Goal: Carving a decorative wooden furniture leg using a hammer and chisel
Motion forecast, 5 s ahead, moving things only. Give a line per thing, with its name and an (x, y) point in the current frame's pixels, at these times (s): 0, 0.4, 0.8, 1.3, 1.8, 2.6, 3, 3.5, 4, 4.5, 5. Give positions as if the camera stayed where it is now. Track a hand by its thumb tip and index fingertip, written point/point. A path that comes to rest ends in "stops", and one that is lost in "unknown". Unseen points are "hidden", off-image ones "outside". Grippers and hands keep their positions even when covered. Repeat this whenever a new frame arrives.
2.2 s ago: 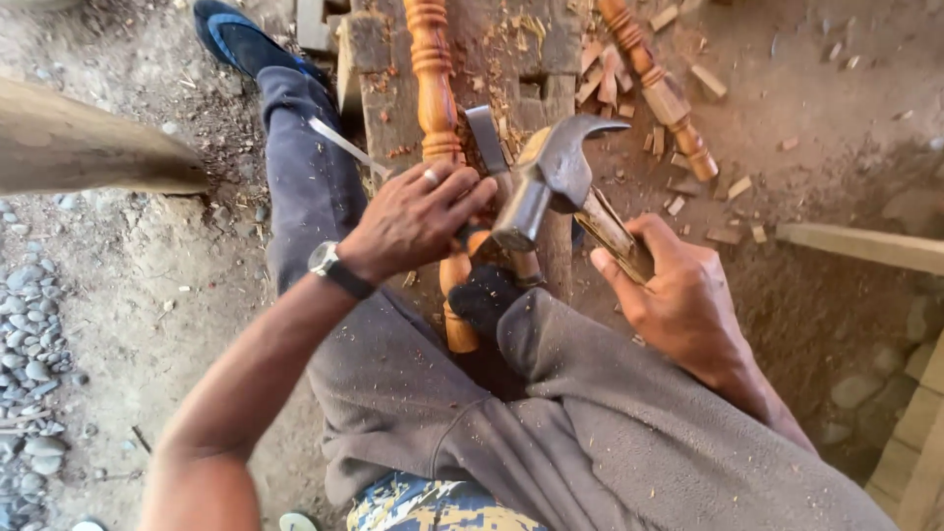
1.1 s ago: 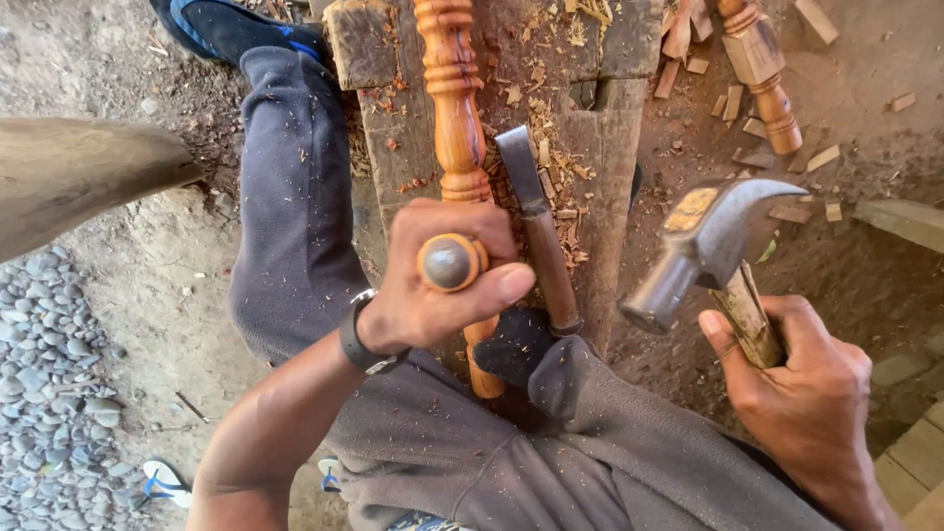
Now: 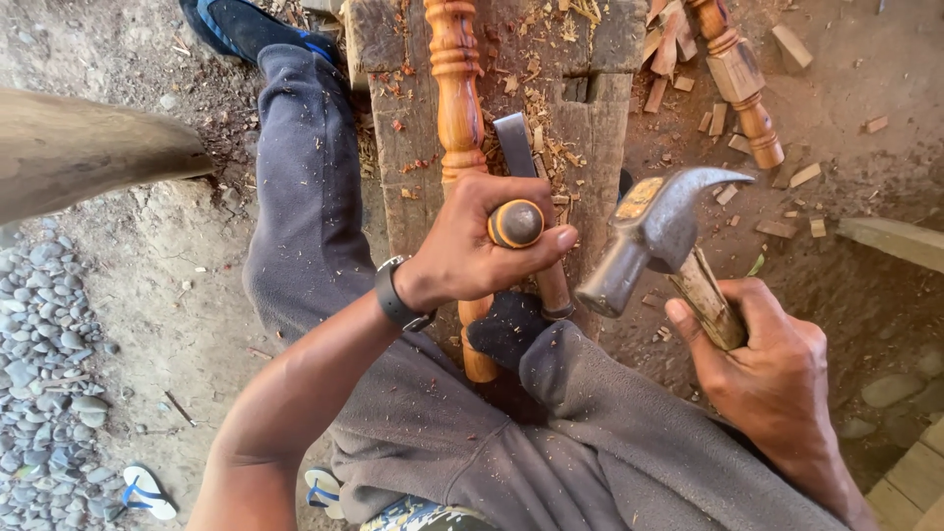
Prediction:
claw hammer: (690, 268) (681, 270) (660, 287) (609, 287) (623, 265) (659, 280) (733, 351) (679, 438) (609, 414) (601, 387) (600, 406)
narrow chisel with orange and black handle: (504, 224) (494, 235) (513, 275) (490, 274) (475, 170) (489, 310) (506, 382) (497, 346) (482, 328) (483, 329) (489, 321)
left hand: (573, 234)/(525, 248) (567, 251)/(520, 264) (578, 309)/(554, 308) (554, 319)/(529, 305) (538, 166)/(525, 181) (521, 382)/(513, 364) (549, 445)/(572, 453) (553, 410)/(532, 394) (525, 384)/(512, 357) (519, 396)/(510, 361) (534, 364)/(513, 351)
right hand: (678, 310)/(704, 300) (667, 313)/(695, 309) (709, 329)/(716, 313) (677, 323)/(678, 331) (662, 329)/(664, 320) (626, 343)/(651, 343) (668, 393)/(680, 389) (642, 436)/(655, 442) (587, 423)/(616, 399) (573, 419)/(598, 391) (571, 409)/(597, 390)

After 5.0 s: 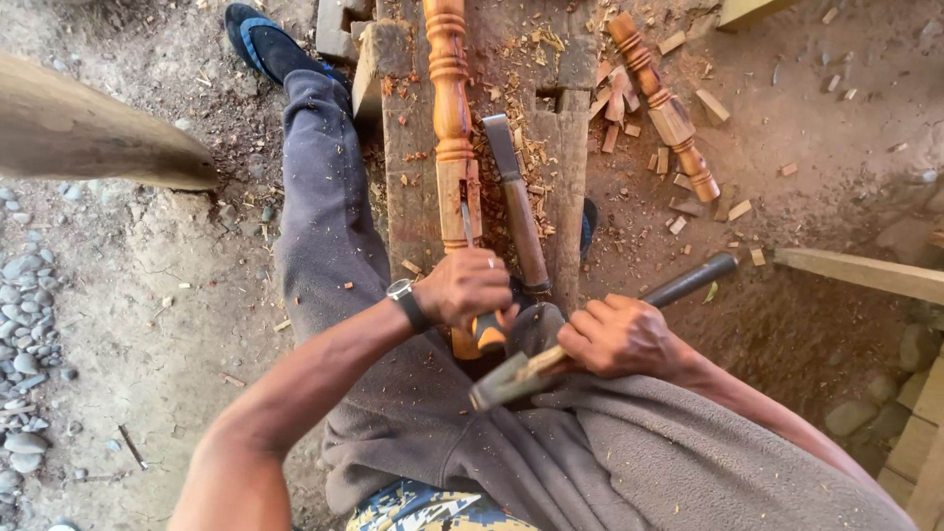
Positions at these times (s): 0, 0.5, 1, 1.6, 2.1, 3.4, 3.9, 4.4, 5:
claw hammer: (578, 347) (568, 376) (568, 365) (570, 336) (584, 358) (567, 323) (576, 330) (620, 332) (609, 311)
narrow chisel with orange and black handle: (476, 273) (474, 285) (472, 283) (471, 273) (487, 279) (471, 274) (475, 270) (443, 247) (383, 228)
left hand: (518, 307)/(498, 303) (500, 334)/(490, 323) (498, 319)/(488, 312) (506, 310)/(489, 304) (523, 298)/(509, 291) (504, 313)/(489, 307) (509, 308)/(498, 298) (512, 249)/(513, 227) (442, 232)/(461, 166)
right hand: (553, 350)/(575, 335) (558, 370)/(566, 355) (544, 365)/(562, 351) (550, 357)/(571, 342) (569, 364)/(585, 340) (554, 319)/(573, 331) (564, 324)/(579, 325) (619, 335)/(618, 322) (581, 322)/(611, 314)

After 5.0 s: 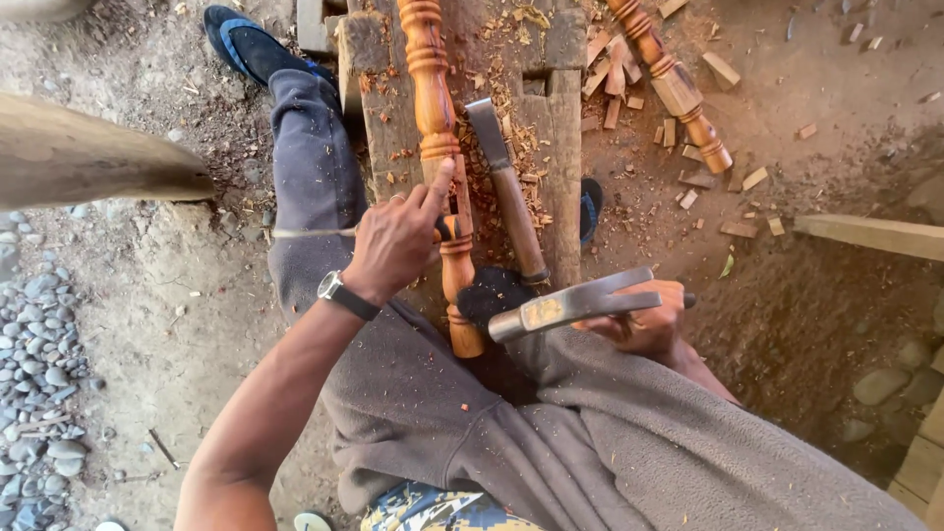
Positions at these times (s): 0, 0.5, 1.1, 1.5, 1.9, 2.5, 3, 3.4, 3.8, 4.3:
claw hammer: (605, 307) (603, 317) (678, 317) (673, 269) (548, 217) (532, 237) (580, 219) (586, 221) (602, 223) (602, 226)
narrow chisel with orange and black handle: (372, 232) (386, 241) (489, 247) (479, 231) (447, 189) (442, 142) (438, 103) (439, 94) (409, 133) (414, 155)
left hand: (434, 230)/(446, 163) (457, 263)/(452, 245) (557, 301)/(537, 290) (534, 245)/(518, 245) (494, 180)/(446, 189) (490, 226)/(482, 210) (481, 71)/(469, 103) outside/(458, 54) (468, 112)/(448, 138) (467, 140)/(449, 170)
right hand: (575, 321)/(608, 310) (595, 319)/(616, 313) (657, 289)/(639, 283) (642, 282)/(637, 265) (555, 260)/(600, 257) (545, 266)/(586, 258) (588, 257)/(610, 274) (599, 258)/(625, 279) (612, 260)/(644, 287) (616, 264)/(638, 289)

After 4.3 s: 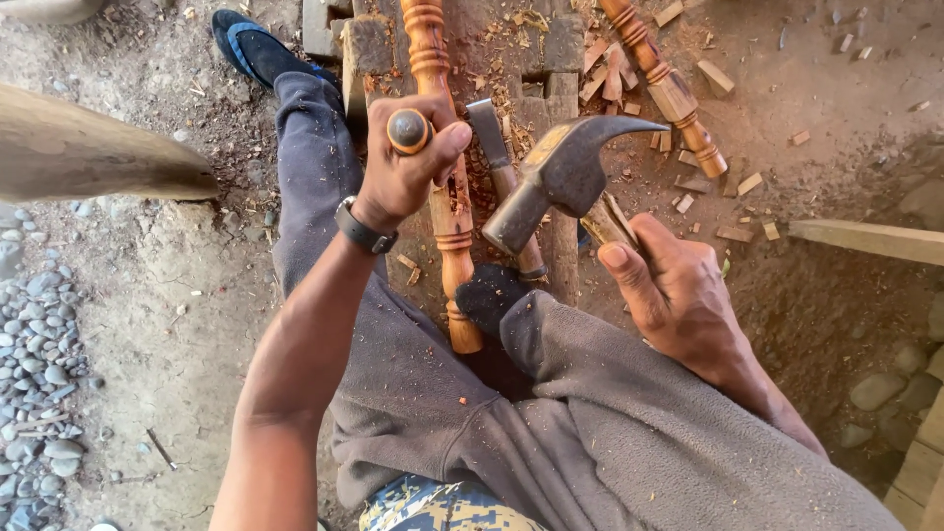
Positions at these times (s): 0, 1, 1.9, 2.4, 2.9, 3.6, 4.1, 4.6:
claw hammer: (600, 215) (547, 233) (621, 193) (602, 218) (575, 220) (591, 221) (657, 235) (662, 274)
narrow chisel with orange and black handle: (420, 145) (475, 252) (438, 91) (468, 187) (437, 159) (454, 112) (470, 263) (472, 271)
left hand: (472, 129)/(454, 161) (499, 230)/(493, 227) (492, 84)/(468, 107) (521, 193)/(499, 199) (479, 107)/(464, 144) (487, 49)/(457, 75) (523, 300)/(496, 297) (521, 308)/(495, 306)
right hand: (614, 251)/(636, 277) (562, 267)/(592, 268) (623, 238)/(648, 270) (613, 260)/(626, 273) (579, 261)/(609, 262) (598, 257)/(625, 269) (638, 281)/(641, 289) (654, 318)/(658, 318)

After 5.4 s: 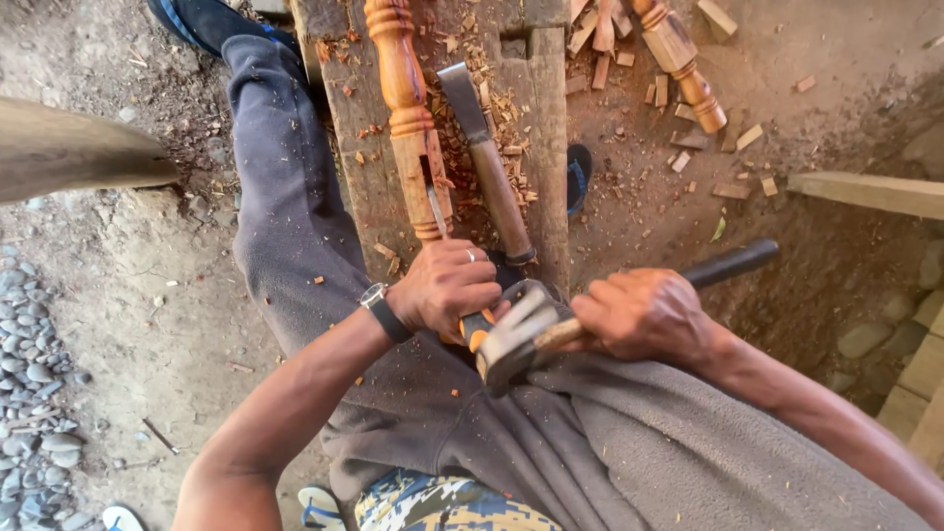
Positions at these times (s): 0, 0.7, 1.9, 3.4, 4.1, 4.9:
claw hammer: (597, 322) (595, 355) (575, 341) (569, 313) (565, 326) (575, 331)
left hand: (510, 311)/(482, 306) (504, 313)/(482, 305) (488, 321)/(474, 309) (488, 320)/(477, 309) (492, 302)/(467, 298) (496, 329)/(483, 311)
right hand: (573, 335)/(596, 318) (574, 340)/(589, 327) (549, 354)/(569, 326) (545, 337)/(567, 317) (548, 350)/(574, 324) (535, 372)/(568, 327)

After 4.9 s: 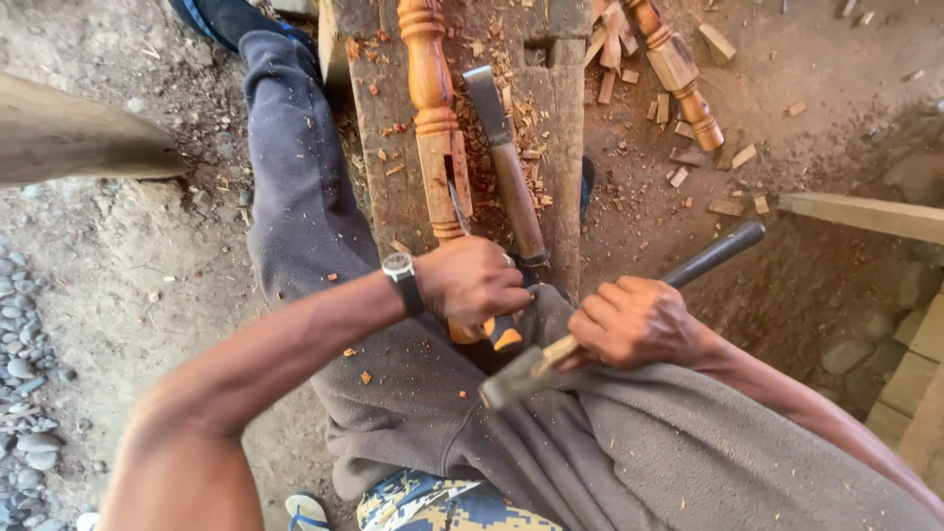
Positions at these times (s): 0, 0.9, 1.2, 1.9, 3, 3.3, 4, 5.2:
claw hammer: (593, 330) (583, 347) (584, 350) (577, 326) (590, 310) (591, 335) (613, 314) (742, 13)
narrow chisel with orange and black handle: (478, 265) (468, 270) (467, 266) (469, 267) (454, 215) (471, 261) (314, 164) (439, 49)
left hand: (514, 326)/(501, 308) (512, 319)/(487, 303) (512, 316)/(488, 302) (513, 302)/(494, 300) (489, 195)/(474, 211) (515, 294)/(497, 293) (400, 188)/(414, 161) outside/(471, 9)
right hand: (554, 369)/(585, 326) (553, 364)/(574, 332) (558, 355)/(580, 336) (547, 342)/(568, 328) (569, 326)/(592, 304) (572, 334)/(585, 319) (620, 307)/(616, 306) outside

